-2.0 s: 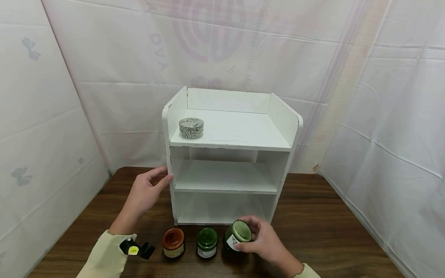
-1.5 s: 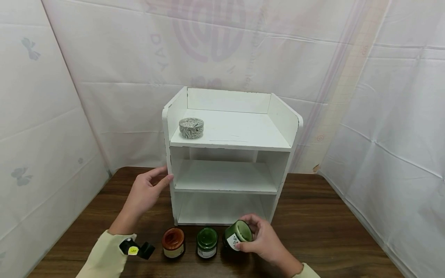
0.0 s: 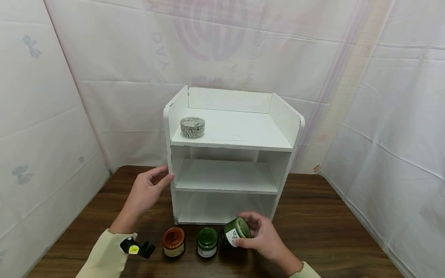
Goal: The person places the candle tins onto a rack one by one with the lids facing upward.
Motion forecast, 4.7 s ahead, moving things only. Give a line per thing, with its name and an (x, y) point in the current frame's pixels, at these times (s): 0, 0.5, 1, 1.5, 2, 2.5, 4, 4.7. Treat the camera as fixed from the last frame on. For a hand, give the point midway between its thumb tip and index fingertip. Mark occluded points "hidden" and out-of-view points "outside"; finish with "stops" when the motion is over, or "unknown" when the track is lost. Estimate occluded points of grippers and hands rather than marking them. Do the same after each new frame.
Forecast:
green glass candle jar with black lid and white label: (236, 232) (235, 233) (234, 233) (235, 231) (235, 230) (235, 231) (241, 225) (241, 221)
right hand: (231, 230) (229, 232) (231, 233) (230, 230) (231, 230) (230, 230) (236, 226) (237, 222)

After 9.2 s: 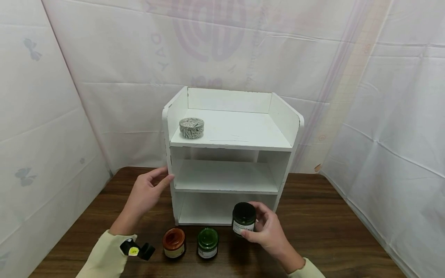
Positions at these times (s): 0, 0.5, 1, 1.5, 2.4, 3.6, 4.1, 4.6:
green glass candle jar with black lid and white label: (244, 219) (244, 218) (245, 216) (246, 211) (244, 203) (240, 182) (236, 174) (234, 166)
right hand: (237, 219) (237, 219) (238, 216) (239, 211) (237, 201) (234, 183) (230, 174) (226, 167)

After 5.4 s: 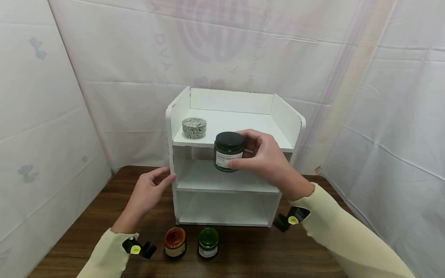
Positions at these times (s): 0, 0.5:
green glass candle jar with black lid and white label: (229, 151) (226, 142)
right hand: (222, 152) (218, 142)

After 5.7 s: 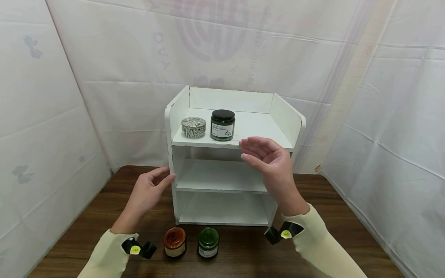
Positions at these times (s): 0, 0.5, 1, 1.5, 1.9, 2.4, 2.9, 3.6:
right hand: (240, 148) (235, 165) (229, 181) (222, 195) (219, 203) (215, 213) (209, 225) (204, 232)

